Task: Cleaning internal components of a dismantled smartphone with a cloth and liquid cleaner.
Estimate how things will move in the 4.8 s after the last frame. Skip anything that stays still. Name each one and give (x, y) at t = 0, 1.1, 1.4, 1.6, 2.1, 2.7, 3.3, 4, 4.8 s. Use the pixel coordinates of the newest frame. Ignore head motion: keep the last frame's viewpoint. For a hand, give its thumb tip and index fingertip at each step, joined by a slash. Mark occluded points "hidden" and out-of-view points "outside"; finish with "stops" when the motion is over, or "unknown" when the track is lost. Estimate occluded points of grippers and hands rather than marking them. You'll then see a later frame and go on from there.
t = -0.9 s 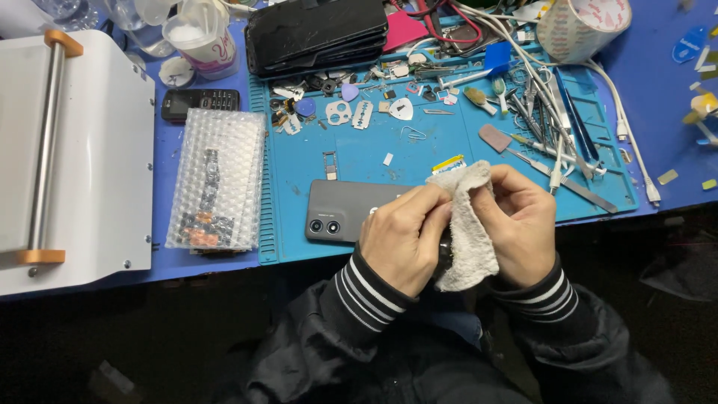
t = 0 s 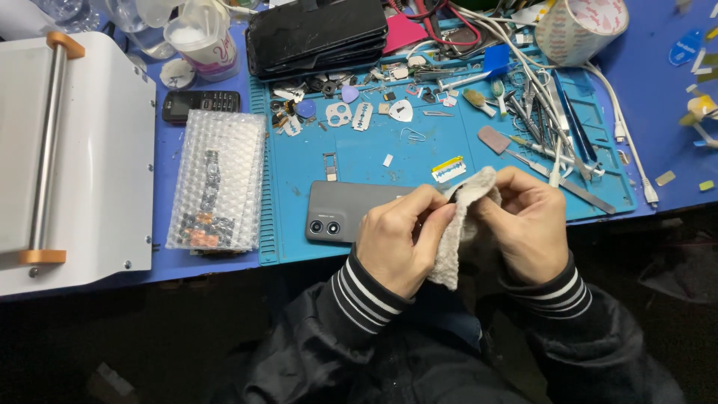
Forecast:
stained white cleaning cloth: (461, 222) (464, 226) (469, 229) (469, 221) (468, 217) (461, 228) (449, 247) (505, 238) (459, 254)
thin black phone component: hidden (455, 199) (457, 197) (458, 197) (457, 198) hidden hidden (434, 217) (434, 200)
left hand: (453, 208)/(445, 220) (450, 211)/(443, 219) (454, 216)/(452, 225) (452, 208)/(445, 219) (447, 209)/(445, 218) (447, 205)/(440, 220) (436, 204)/(437, 211) (432, 209)/(431, 208) (446, 198)/(426, 223)
right hand: (471, 191)/(477, 190) (479, 189)/(475, 187) (472, 190)/(476, 195) (481, 186)/(478, 193) (471, 193)/(468, 189) (461, 198)/(466, 193) (455, 215)/(453, 221) (482, 221)/(474, 196) (455, 211)/(449, 221)

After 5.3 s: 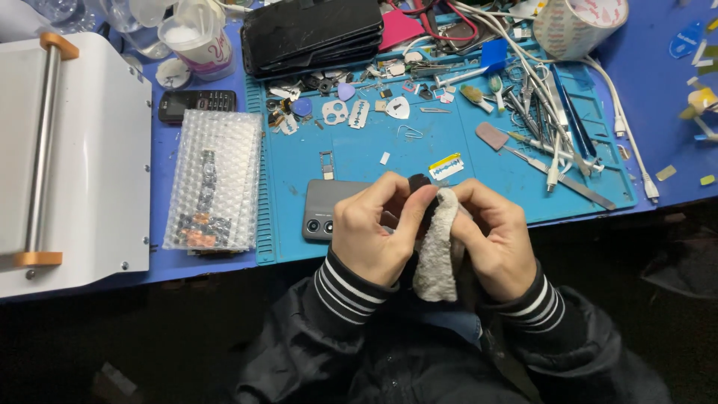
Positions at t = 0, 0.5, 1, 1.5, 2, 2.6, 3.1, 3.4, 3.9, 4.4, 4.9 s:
stained white cleaning cloth: (438, 248) (454, 242) (442, 246) (450, 244) (454, 242) (447, 252) (448, 254) (448, 243) (444, 244) (450, 229) (448, 228)
left hand: (434, 184)/(412, 213) (437, 185)/(421, 207) (440, 188)/(427, 200) (444, 189)/(431, 205) (444, 193)/(430, 210) (439, 186)/(423, 208) (441, 186)/(426, 210) (440, 185)/(424, 209) (435, 183)/(422, 206) (441, 187)/(424, 211) (439, 187)/(423, 212)
right hand: (438, 211)/(433, 218) (452, 195)/(445, 209) (444, 210)/(439, 213) (447, 203)/(445, 209) (450, 203)/(448, 209) (450, 209)/(448, 217) (452, 207)/(450, 217) (452, 205)/(450, 212) (451, 207)/(447, 213) (451, 204)/(446, 208) (446, 200)/(443, 205)

